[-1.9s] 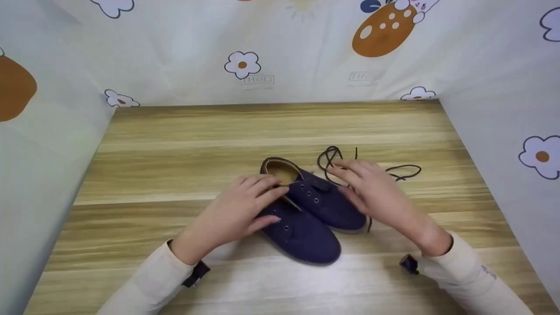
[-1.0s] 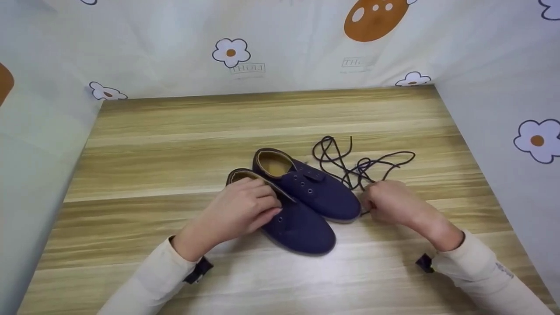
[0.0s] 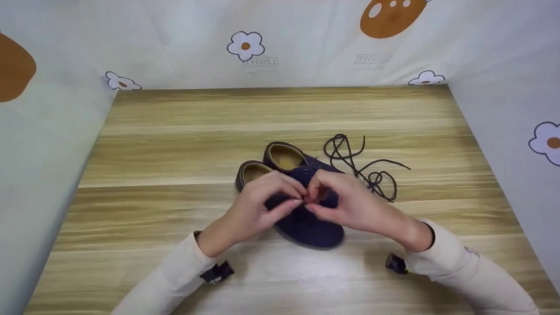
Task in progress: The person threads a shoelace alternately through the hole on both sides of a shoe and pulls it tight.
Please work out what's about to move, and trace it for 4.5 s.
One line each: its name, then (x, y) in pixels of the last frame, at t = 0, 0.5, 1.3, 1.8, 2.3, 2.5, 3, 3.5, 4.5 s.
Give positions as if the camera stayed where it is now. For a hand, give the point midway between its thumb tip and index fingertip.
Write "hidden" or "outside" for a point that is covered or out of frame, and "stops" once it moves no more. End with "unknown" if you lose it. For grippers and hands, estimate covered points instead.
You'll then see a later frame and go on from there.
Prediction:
navy blue shoe: (296, 217) (288, 209) (291, 213) (291, 214) (291, 215) (291, 215) (294, 210) stops
dark shoelace: (379, 185) (264, 267) (272, 264) (273, 264) (274, 263) (274, 263) (291, 257) stops
left hand: (295, 202) (264, 241) (281, 219) (290, 211) (287, 208) (286, 208) (289, 203) stops
right hand: (308, 205) (300, 214) (293, 212) (294, 212) (290, 216) (291, 214) (305, 189) stops

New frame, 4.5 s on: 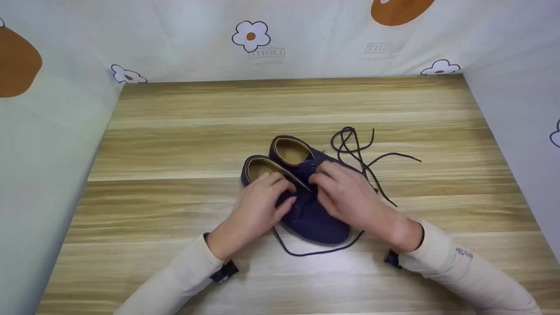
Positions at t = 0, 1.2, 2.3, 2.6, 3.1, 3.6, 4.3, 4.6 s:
dark shoelace: (299, 255) (329, 247) (325, 146) (308, 189) (306, 228) (303, 235) (303, 235) (307, 233)
left hand: (291, 197) (287, 199) (286, 203) (287, 201) (286, 196) (296, 198) (297, 196) (301, 191)
right hand: (311, 187) (319, 177) (338, 159) (313, 189) (306, 200) (302, 197) (307, 187) (307, 187)

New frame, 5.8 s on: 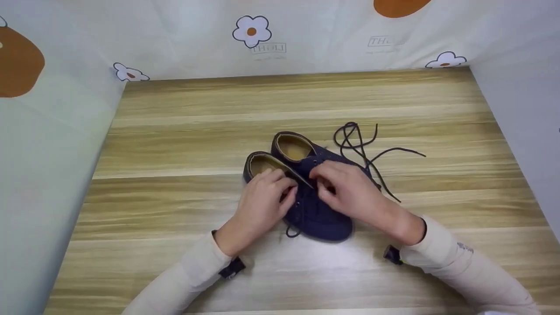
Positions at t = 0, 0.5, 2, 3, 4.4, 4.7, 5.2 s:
navy blue shoe: (301, 202) (302, 202) (301, 202) (299, 201) (290, 203) stops
dark shoelace: (293, 226) (314, 189) (362, 169) (323, 165) (290, 188) stops
left hand: (292, 190) (293, 190) (292, 190) (284, 186) (280, 188) stops
right hand: (310, 185) (319, 176) (341, 156) (329, 145) (288, 197) (285, 201) (284, 202)

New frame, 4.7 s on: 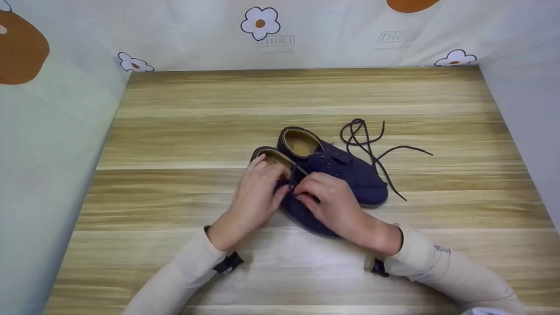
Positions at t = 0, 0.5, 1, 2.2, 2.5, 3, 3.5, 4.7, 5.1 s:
dark shoelace: (294, 184) (294, 181) (292, 183) (291, 184) (293, 185) (294, 188) (296, 185) (280, 169) (290, 171)
left hand: (285, 184) (285, 184) (285, 185) (284, 186) (288, 189) (289, 196) (294, 189) (260, 154) (273, 162)
right hand: (292, 196) (290, 198) (292, 199) (292, 199) (299, 196) (299, 195) (299, 198) (299, 199) (302, 203)

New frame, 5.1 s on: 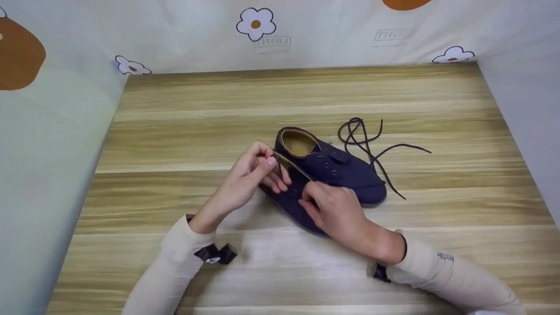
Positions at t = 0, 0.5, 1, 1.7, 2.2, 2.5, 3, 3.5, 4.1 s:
dark shoelace: (287, 171) (281, 166) (290, 177) (286, 167) (279, 166) (290, 164) (281, 169) (279, 168) (304, 189)
left hand: (270, 163) (269, 162) (285, 181) (273, 163) (271, 158) (273, 157) (274, 160) (272, 165) (301, 193)
right hand: (300, 204) (300, 204) (298, 205) (301, 202) (302, 202) (302, 200) (303, 192) stops

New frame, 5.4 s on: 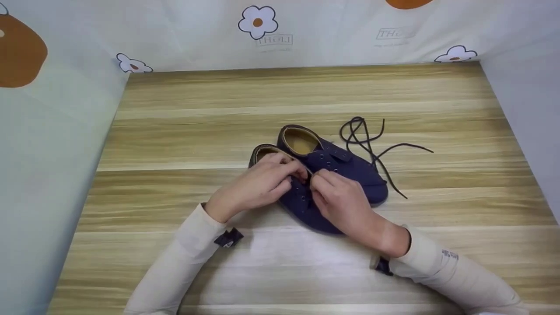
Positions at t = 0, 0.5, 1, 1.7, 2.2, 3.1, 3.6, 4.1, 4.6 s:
dark shoelace: (304, 182) (305, 186) (304, 183) (296, 172) (296, 171) (276, 169) (293, 170) (314, 179) (283, 163)
left hand: (294, 182) (299, 194) (296, 186) (286, 167) (285, 166) (274, 157) (282, 169) (306, 196) (264, 162)
right hand: (311, 190) (311, 191) (311, 191) (302, 191) (300, 190) (318, 203) (328, 175) (319, 172) (323, 174)

